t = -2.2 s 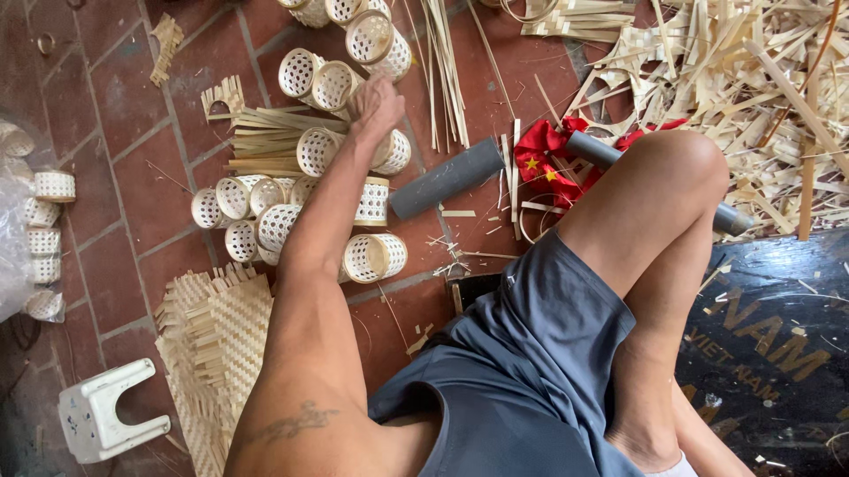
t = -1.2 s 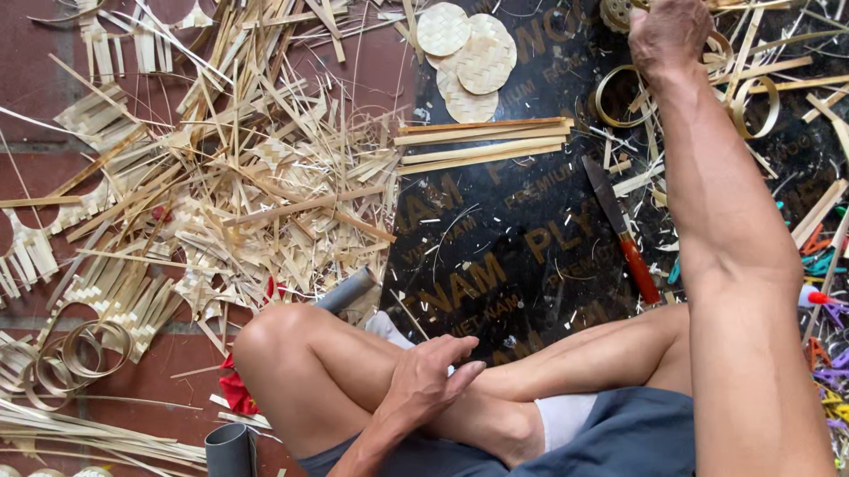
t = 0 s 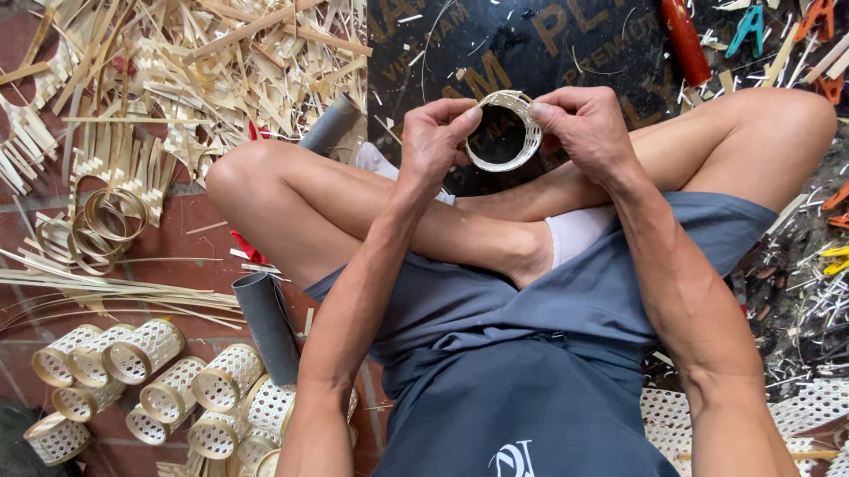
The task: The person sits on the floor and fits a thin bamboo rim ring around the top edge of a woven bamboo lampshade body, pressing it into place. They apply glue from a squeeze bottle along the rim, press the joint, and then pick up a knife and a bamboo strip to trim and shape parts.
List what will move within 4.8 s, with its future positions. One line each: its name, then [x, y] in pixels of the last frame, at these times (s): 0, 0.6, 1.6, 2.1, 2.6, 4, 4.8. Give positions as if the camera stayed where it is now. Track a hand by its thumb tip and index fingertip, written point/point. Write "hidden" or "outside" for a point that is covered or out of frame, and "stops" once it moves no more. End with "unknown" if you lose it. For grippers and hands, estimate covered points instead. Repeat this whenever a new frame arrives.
woven bamboo lampshade body with rims: [504, 131] [505, 135] [502, 124] [540, 125] [495, 108] [504, 117] [503, 113]
left hand: [477, 107]/[480, 106] [489, 145]/[468, 116] [483, 89]/[483, 89] [411, 71]/[418, 46] [463, 83]/[461, 75] [485, 77]/[483, 68] [488, 83]/[506, 74]
right hand: [535, 109]/[529, 112] [521, 126]/[538, 87] [522, 92]/[524, 75] [525, 85]/[523, 74] [571, 58]/[567, 53] [526, 78]/[525, 59] [503, 77]/[526, 77]

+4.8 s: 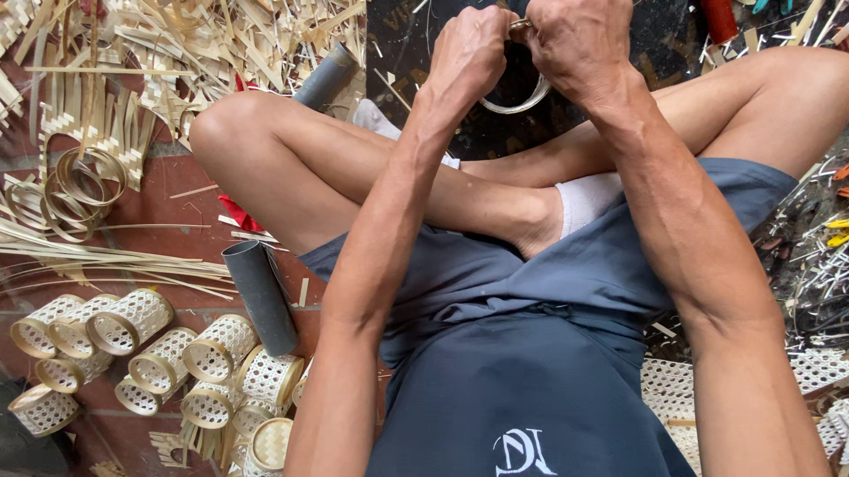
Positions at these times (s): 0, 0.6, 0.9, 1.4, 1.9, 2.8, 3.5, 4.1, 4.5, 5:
woven bamboo lampshade body with rims: [513, 69] [513, 76] [514, 75] [514, 81] [519, 42] [518, 75] [540, 42] [524, 12] stops
knife with red handle: [718, 16] [718, 16] [718, 16] [718, 16] [718, 16] [718, 16] [718, 16] [718, 16] [718, 16] outside
left hand: [498, 34]/[518, 25] [492, 38]/[500, 23] [499, 49]/[512, 36] [488, 52]/[503, 30] [497, 101]/[474, 61] [484, 103]/[481, 79] [487, 81]/[479, 57] [369, 94]/[359, 77] outside outside
right hand: [517, 26]/[542, 26] [527, 46]/[530, 29] [520, 38]/[536, 29] [536, 64]/[552, 48] [552, 94]/[566, 75] [545, 101]/[554, 87] [573, 77]/[574, 69] outside outside outside

